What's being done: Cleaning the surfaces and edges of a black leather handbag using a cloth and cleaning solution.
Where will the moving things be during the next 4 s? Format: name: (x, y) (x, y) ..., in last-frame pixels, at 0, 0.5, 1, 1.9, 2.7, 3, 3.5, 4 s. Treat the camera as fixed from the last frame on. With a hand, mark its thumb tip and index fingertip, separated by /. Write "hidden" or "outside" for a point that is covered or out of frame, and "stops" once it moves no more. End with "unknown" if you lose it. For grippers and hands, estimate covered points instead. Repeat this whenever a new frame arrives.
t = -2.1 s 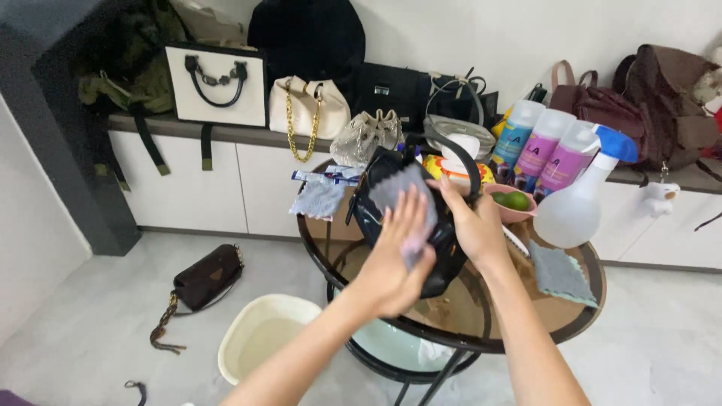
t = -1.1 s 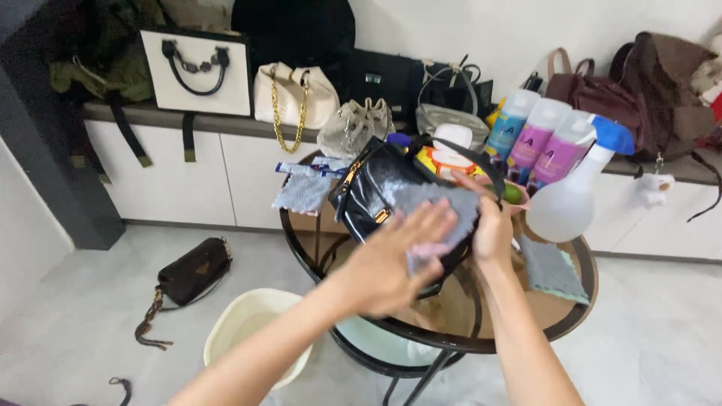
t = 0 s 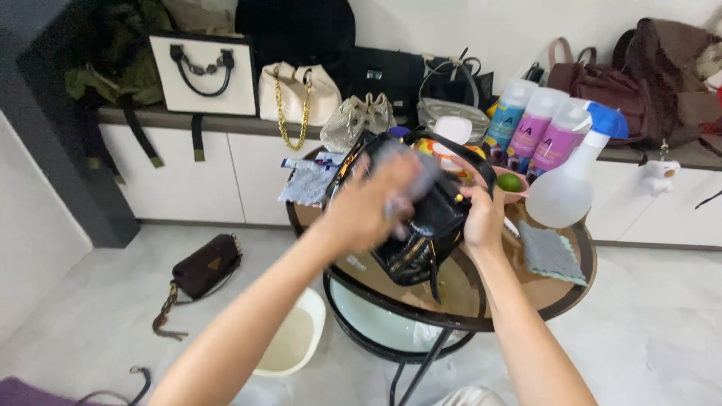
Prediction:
grey and pink cleaning cloth: (406, 175) (420, 179) (428, 206) (451, 207) (316, 161) (375, 151) (334, 143) (385, 155)
left hand: (403, 197)/(418, 164) (449, 194)/(439, 179) (441, 212)/(449, 193) (462, 238)/(475, 200) (298, 138)/(311, 150) (393, 142)/(374, 162) (341, 125)/(339, 143) (383, 157)/(389, 138)
right hand: (464, 188)/(457, 163) (451, 153)/(435, 152) (462, 163)/(442, 153) (468, 140)/(458, 170) (505, 153)/(475, 178) (449, 179)/(438, 187) (474, 159)/(447, 185) (481, 146)/(457, 182)

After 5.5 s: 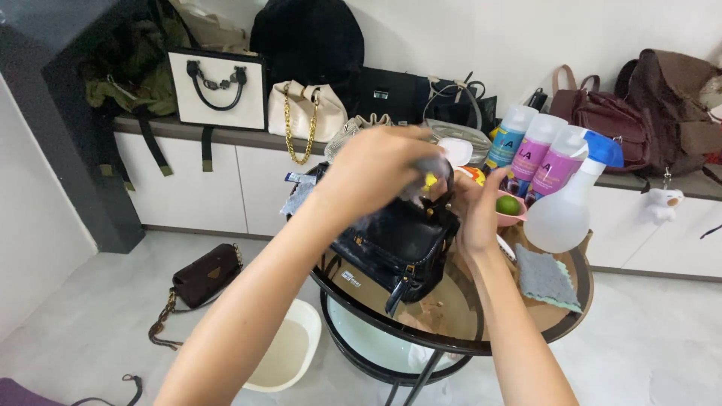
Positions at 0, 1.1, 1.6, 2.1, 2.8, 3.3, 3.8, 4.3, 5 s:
black leather handbag with gold zippers: (395, 235) (396, 235) (383, 232) (381, 233) (406, 237) (406, 237) (414, 243) (408, 241) (403, 242)
grey and pink cleaning cloth: (426, 175) (355, 176) (424, 226) (437, 184) (413, 93) (523, 188) (445, 207) (454, 245) (502, 206)
left hand: (413, 163)/(433, 151) (310, 158)/(342, 148) (423, 213)/(454, 182) (427, 168)/(429, 155) (411, 83)/(404, 98) (431, 153)/(422, 125) (435, 189)/(428, 179) (423, 172)/(401, 173) (419, 202)/(444, 206)
right hand: (503, 171)/(436, 183) (487, 170)/(453, 186) (512, 176)/(475, 164) (431, 203)/(451, 173) (512, 198)/(492, 171) (579, 168)/(561, 167) (470, 205)/(446, 232) (460, 250)/(453, 265) (542, 197)/(501, 180)

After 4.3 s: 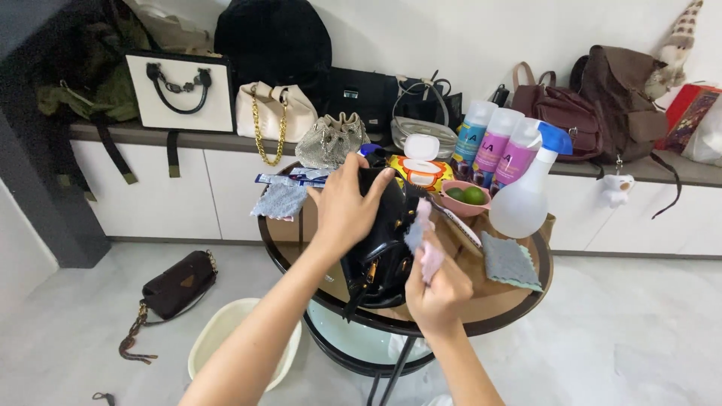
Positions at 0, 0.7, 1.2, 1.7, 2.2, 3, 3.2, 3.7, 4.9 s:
black leather handbag with gold zippers: (381, 239) (376, 239) (386, 253) (380, 222) (371, 222) (382, 223) (373, 224) (386, 232) (381, 240)
grey and pink cleaning cloth: (424, 239) (467, 200) (395, 214) (462, 189) (358, 226) (358, 251) (403, 224) hidden (425, 264)
left hand: (391, 171)/(371, 174) (388, 200)/(412, 202) (377, 217)/(360, 191) (319, 175)/(333, 177) (317, 211)/(287, 155) (317, 207)/(289, 168) (310, 206)/(283, 170) (439, 232)/(427, 174) (399, 200)/(452, 131)
right hand: (429, 244)/(425, 259) (502, 189)/(465, 175) (390, 242)/(383, 210) (456, 189)/(451, 180) (369, 256)/(346, 229) (356, 281)/(340, 256) (405, 258)/(393, 244) (429, 212)/(420, 219) (401, 301)/(399, 276)

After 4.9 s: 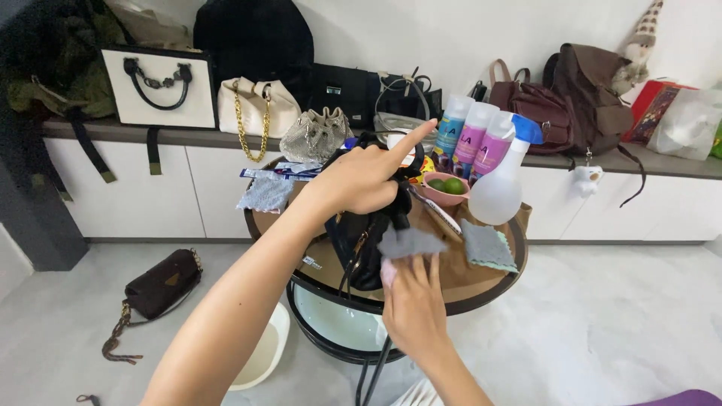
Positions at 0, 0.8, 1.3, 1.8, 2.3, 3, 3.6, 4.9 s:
black leather handbag with gold zippers: (367, 226) (374, 218) (379, 205) (385, 210) (376, 213) (370, 214) (377, 208) (388, 220)
grey and pink cleaning cloth: (408, 248) (406, 267) (383, 237) (363, 262) (313, 202) (363, 171) (289, 152) (392, 163)
left hand: (383, 187)/(430, 119) (408, 169)/(437, 119) (426, 166)/(446, 130) (433, 199)/(442, 138) (297, 183)/(309, 179) (353, 161)/(347, 173) (277, 128)/(284, 117) (379, 159)/(379, 155)
right hand: (387, 283)/(384, 260) (388, 290)/(390, 279) (381, 273)/(377, 270) (394, 279)/(393, 291) (367, 232)/(365, 197) (380, 225)/(375, 166) (438, 147)/(435, 168) (473, 153)/(443, 149)

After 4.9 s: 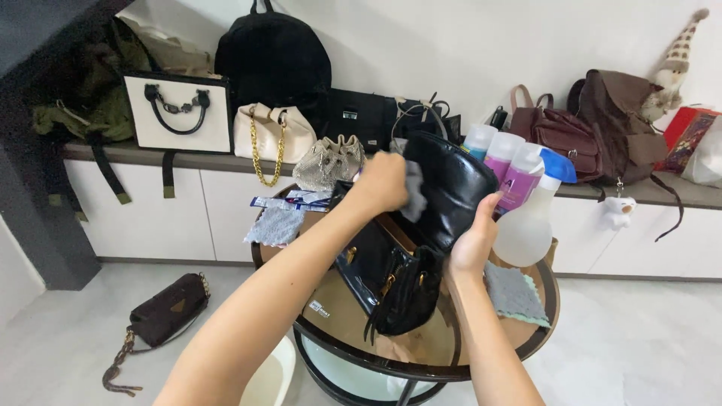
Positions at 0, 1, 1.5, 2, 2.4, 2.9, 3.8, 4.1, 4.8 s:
black leather handbag with gold zippers: (406, 254) (402, 245) (398, 246) (396, 246) (386, 249) (381, 240) (397, 243) (406, 247) (407, 259)
grey and pink cleaning cloth: (411, 189) (417, 165) (367, 194) (406, 239) (334, 235) (383, 316) (379, 173) (415, 191) (441, 237)
left hand: (396, 185)/(397, 180) (390, 175)/(395, 153) (361, 213)/(368, 202) (385, 246)/(389, 239) (324, 231)/(325, 220) (356, 295)/(369, 293) (359, 170)/(361, 163) (403, 178)/(402, 181) (434, 241)/(417, 240)
right hand: (503, 187)/(467, 179) (500, 189)/(525, 184) (449, 199)/(458, 204) (476, 201)/(462, 211) (470, 204)/(458, 213) (475, 203)/(463, 213) (493, 206)/(475, 212) (482, 214)/(464, 214) (491, 212)/(463, 225)

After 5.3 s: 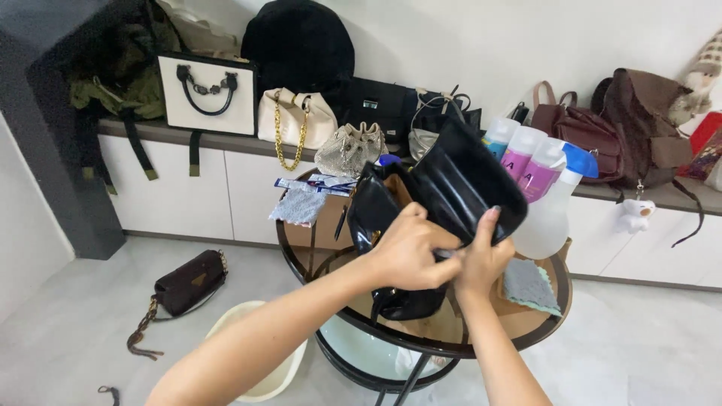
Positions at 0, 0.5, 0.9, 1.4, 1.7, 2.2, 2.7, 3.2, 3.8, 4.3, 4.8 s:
black leather handbag with gold zippers: (420, 231) (426, 237) (413, 236) (402, 252) (402, 252) (396, 258) (405, 250) (416, 238) (438, 236) (410, 228) (427, 195)
grey and pink cleaning cloth: (439, 234) (417, 242) (446, 241) (419, 193) (341, 181) (321, 260) (328, 224) (338, 178) (393, 222) (376, 131) (372, 291)
left hand: (462, 256)/(436, 265) (447, 259)/(406, 253) (492, 254)/(449, 260) (417, 177)/(427, 191) (330, 155)/(346, 174) (328, 231)/(331, 259) (331, 234)/(340, 256) (343, 198)/(343, 161) (411, 252)/(428, 219) (388, 155)/(385, 144) (363, 300)/(376, 297)
right hand: (496, 208)/(472, 217) (505, 205)/(484, 216) (493, 204)/(482, 211) (513, 197)/(535, 188) (387, 188)/(392, 198) (349, 212)/(352, 218) (363, 204)/(364, 214) (444, 142)/(450, 156) (461, 157)/(455, 163) (454, 153)/(458, 159) (501, 137)/(490, 137)

